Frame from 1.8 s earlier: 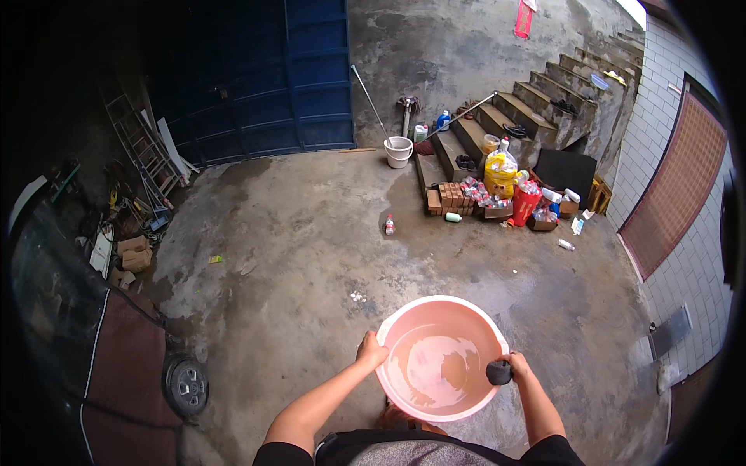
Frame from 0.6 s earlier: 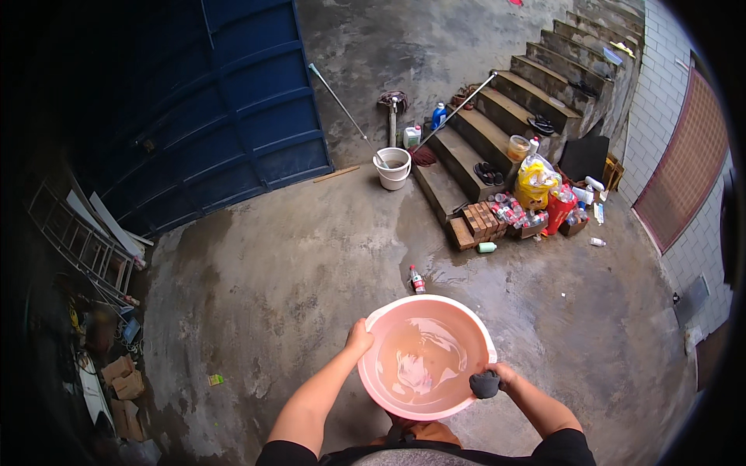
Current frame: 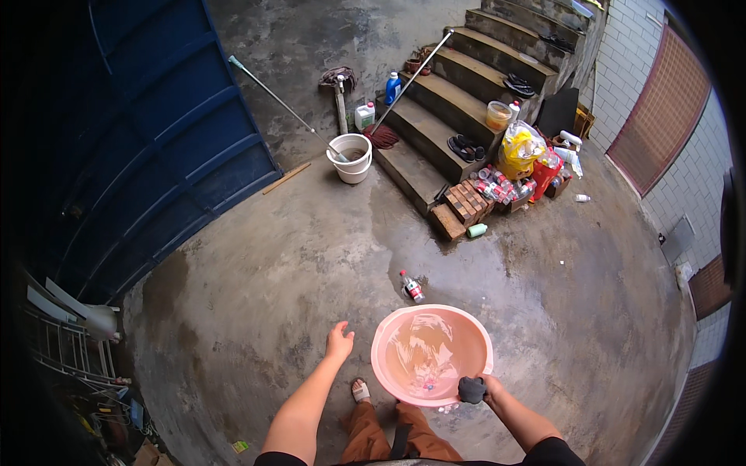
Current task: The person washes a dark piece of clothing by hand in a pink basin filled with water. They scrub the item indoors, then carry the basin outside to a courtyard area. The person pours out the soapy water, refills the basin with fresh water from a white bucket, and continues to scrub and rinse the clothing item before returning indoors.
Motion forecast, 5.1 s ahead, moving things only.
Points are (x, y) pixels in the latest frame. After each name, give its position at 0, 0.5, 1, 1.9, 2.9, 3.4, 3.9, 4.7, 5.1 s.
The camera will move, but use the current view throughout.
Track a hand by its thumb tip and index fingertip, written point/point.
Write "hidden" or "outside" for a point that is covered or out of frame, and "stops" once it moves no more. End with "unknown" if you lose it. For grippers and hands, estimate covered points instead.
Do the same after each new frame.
pink plastic basin: (431, 354) (426, 342) (431, 328) (470, 281) (455, 237) (387, 179) (312, 119) (328, 99) (337, 107)
small dark cloth: (471, 389) (436, 361) (436, 341) (458, 303) (452, 265) (410, 205) (346, 138) (353, 95) (351, 91)
left hand: (353, 332)/(346, 323) (306, 335)/(301, 328) (308, 350)/(303, 341) (310, 349)/(306, 340) (302, 232)/(295, 213) (272, 167)/(270, 158) (283, 125)/(284, 136) (306, 107)/(309, 112) (317, 111)/(318, 116)
right hand: (475, 376)/(474, 377) (445, 353)/(445, 356) (449, 332)/(455, 336) (468, 284)/(473, 281) (465, 242)/(480, 235) (420, 188)/(427, 193) (351, 122)/(349, 128) (360, 82)/(361, 84) (343, 85)/(351, 85)

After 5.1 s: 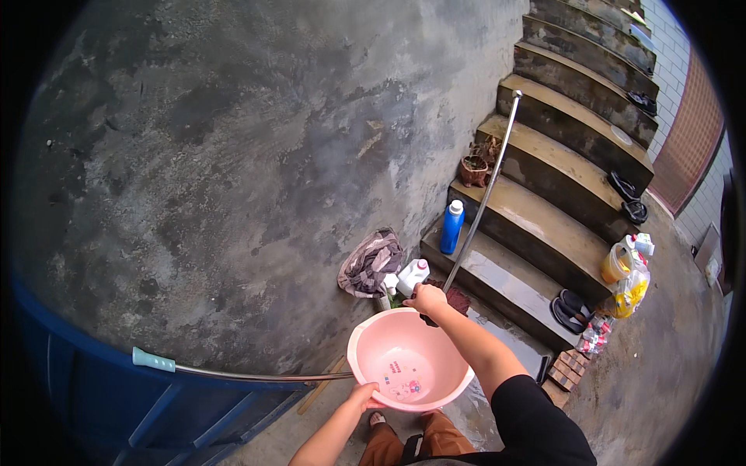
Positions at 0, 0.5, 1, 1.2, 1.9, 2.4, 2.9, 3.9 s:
pink plastic basin: (410, 359) (410, 355) (416, 347) (416, 340) (427, 334) (424, 335) (422, 337) (438, 331)
small dark cloth: (428, 317) (405, 303) (425, 300) (433, 299) (482, 369) (462, 388) (467, 379) (460, 384)
left hand: (379, 387)/(381, 386) (380, 376)/(381, 377) (383, 371)/(385, 371) (382, 366)/(384, 367) (383, 338)/(381, 344) (396, 361)/(393, 358) (380, 347)/(376, 347) (396, 290)/(390, 281)
right hand: (406, 304)/(419, 293) (391, 289)/(403, 282) (395, 292)/(403, 280) (421, 296)/(426, 278) (471, 349)/(473, 351) (456, 360)/(456, 366) (462, 358)/(460, 361) (466, 364)/(464, 365)

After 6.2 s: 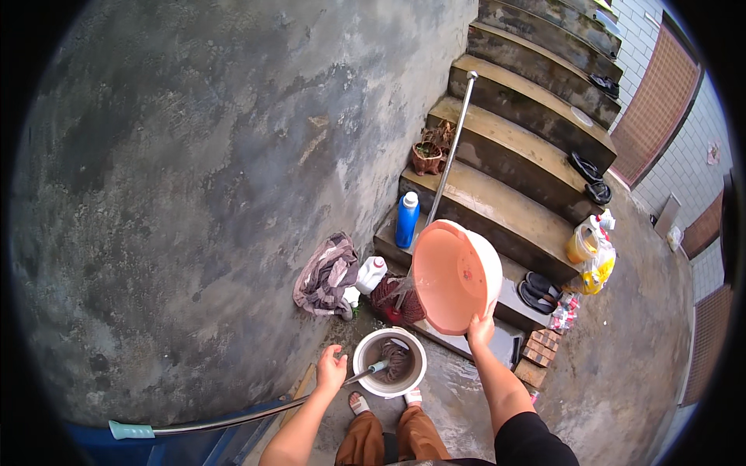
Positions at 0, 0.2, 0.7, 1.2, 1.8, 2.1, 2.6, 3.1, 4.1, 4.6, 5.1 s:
pink plastic basin: (456, 276) (443, 273) (429, 255) (447, 269) (434, 317) (416, 336) (415, 328) (401, 333) (395, 339) stops
small dark cloth: hidden hidden hidden hidden (470, 380) (476, 380) (442, 385) (430, 388) stops
left hand: (346, 357)/(340, 349) (343, 363)/(337, 354) (343, 365)/(338, 356) (345, 359)/(339, 350) (354, 326)/(353, 328) (365, 328)/(361, 330) (354, 307)/(347, 297) (356, 305)/(342, 292) (358, 302)/(341, 298) stops
right hand: (476, 317)/(499, 300) (467, 309)/(486, 289) (464, 297)/(479, 275) (475, 309)/(496, 291) (472, 357)/(466, 355) (470, 358)/(465, 357) (448, 361)/(446, 361) (435, 364)/(433, 364) stops

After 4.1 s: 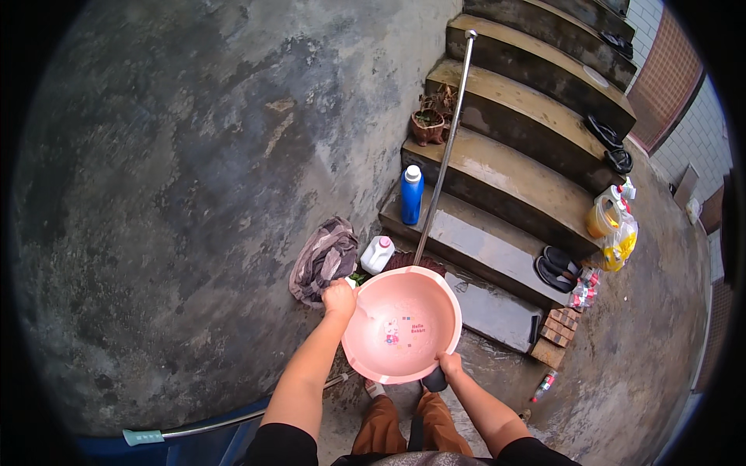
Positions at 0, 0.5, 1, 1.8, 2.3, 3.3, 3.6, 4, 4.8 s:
left hand: (358, 290)/(340, 287) (358, 290)/(340, 287) (353, 294)/(340, 291) (330, 353)/(326, 353) (318, 358)/(315, 358) (338, 362)/(336, 362) (343, 366)/(342, 367) (350, 364)/(341, 365) (369, 366)/(371, 364)
right hand: (438, 355)/(437, 356) (438, 355)/(438, 355) (438, 354)/(437, 354) (435, 361)/(436, 361) (421, 357)/(425, 356) (433, 350)/(434, 348) stops

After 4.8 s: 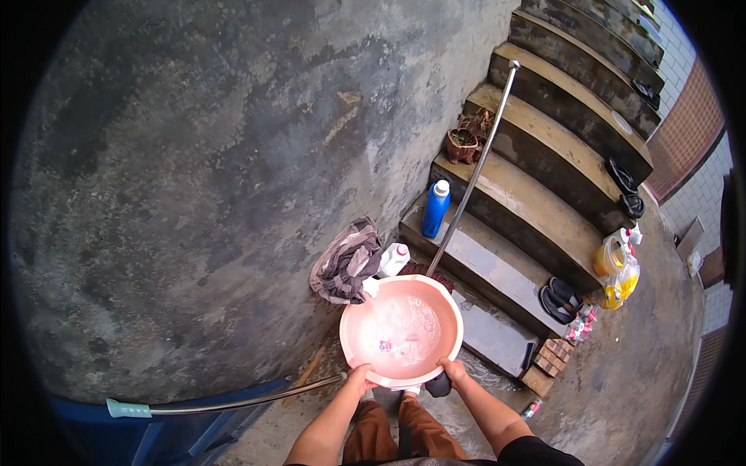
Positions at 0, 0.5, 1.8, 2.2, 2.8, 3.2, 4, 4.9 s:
pink plastic basin: (401, 331) (398, 332) (392, 338) stops
small dark cloth: (438, 384) (458, 371) (436, 325) (425, 319) (411, 284) (414, 283) (409, 282) (406, 288)
left hand: (373, 368)/(374, 366) (371, 370)/(370, 366) (364, 373)/(361, 368) (362, 374)/(360, 370) (363, 375)/(362, 370) stops
right hand: (438, 361)/(436, 362) (449, 344)/(457, 347) (429, 312)/(430, 301) (416, 307)/(416, 296) (371, 294)/(380, 283) (367, 294)/(381, 281) (374, 288)/(378, 285) (366, 292)/(377, 285)

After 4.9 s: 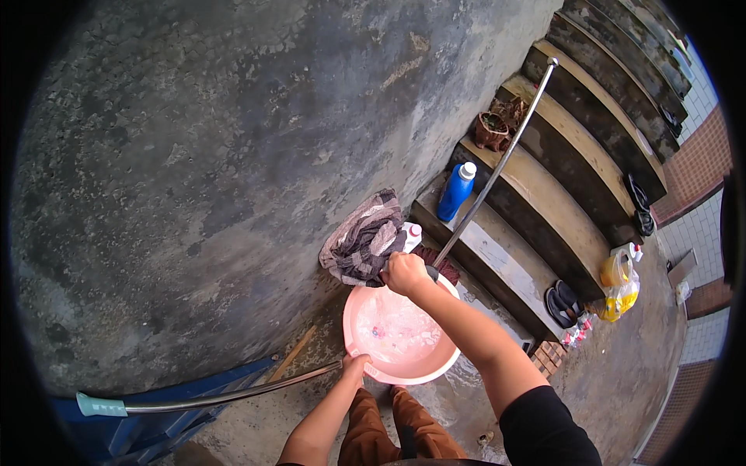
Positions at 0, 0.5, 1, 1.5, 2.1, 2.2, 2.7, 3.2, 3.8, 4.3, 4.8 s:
pink plastic basin: (401, 327) (409, 338) (428, 374) (459, 403) (496, 369) (505, 356) (523, 289) (524, 265) stops
small dark cloth: (430, 274) (440, 307) (434, 425) (443, 446) (456, 425) (463, 413) (489, 346) (491, 316) (487, 320) (466, 347) (453, 350)
left hand: (369, 360)/(367, 354) (366, 366)/(365, 357) (365, 387)/(367, 373) (387, 405)/(390, 391) (430, 361)/(428, 357) (442, 343)/(439, 344) (413, 324)/(406, 324) (423, 323)/(416, 322) (421, 329)/(415, 328) (382, 347)/(379, 343) (353, 354)/(350, 346)
right hand: (385, 275)/(398, 268) (394, 288)/(417, 288) (443, 398)/(433, 399) (453, 429)/(450, 422) (474, 409)/(472, 401) (481, 398)/(478, 391) (505, 334)/(500, 330) (505, 305)/(501, 303) (505, 297)/(488, 307) (478, 328)/(472, 327) (467, 327)/(457, 327)

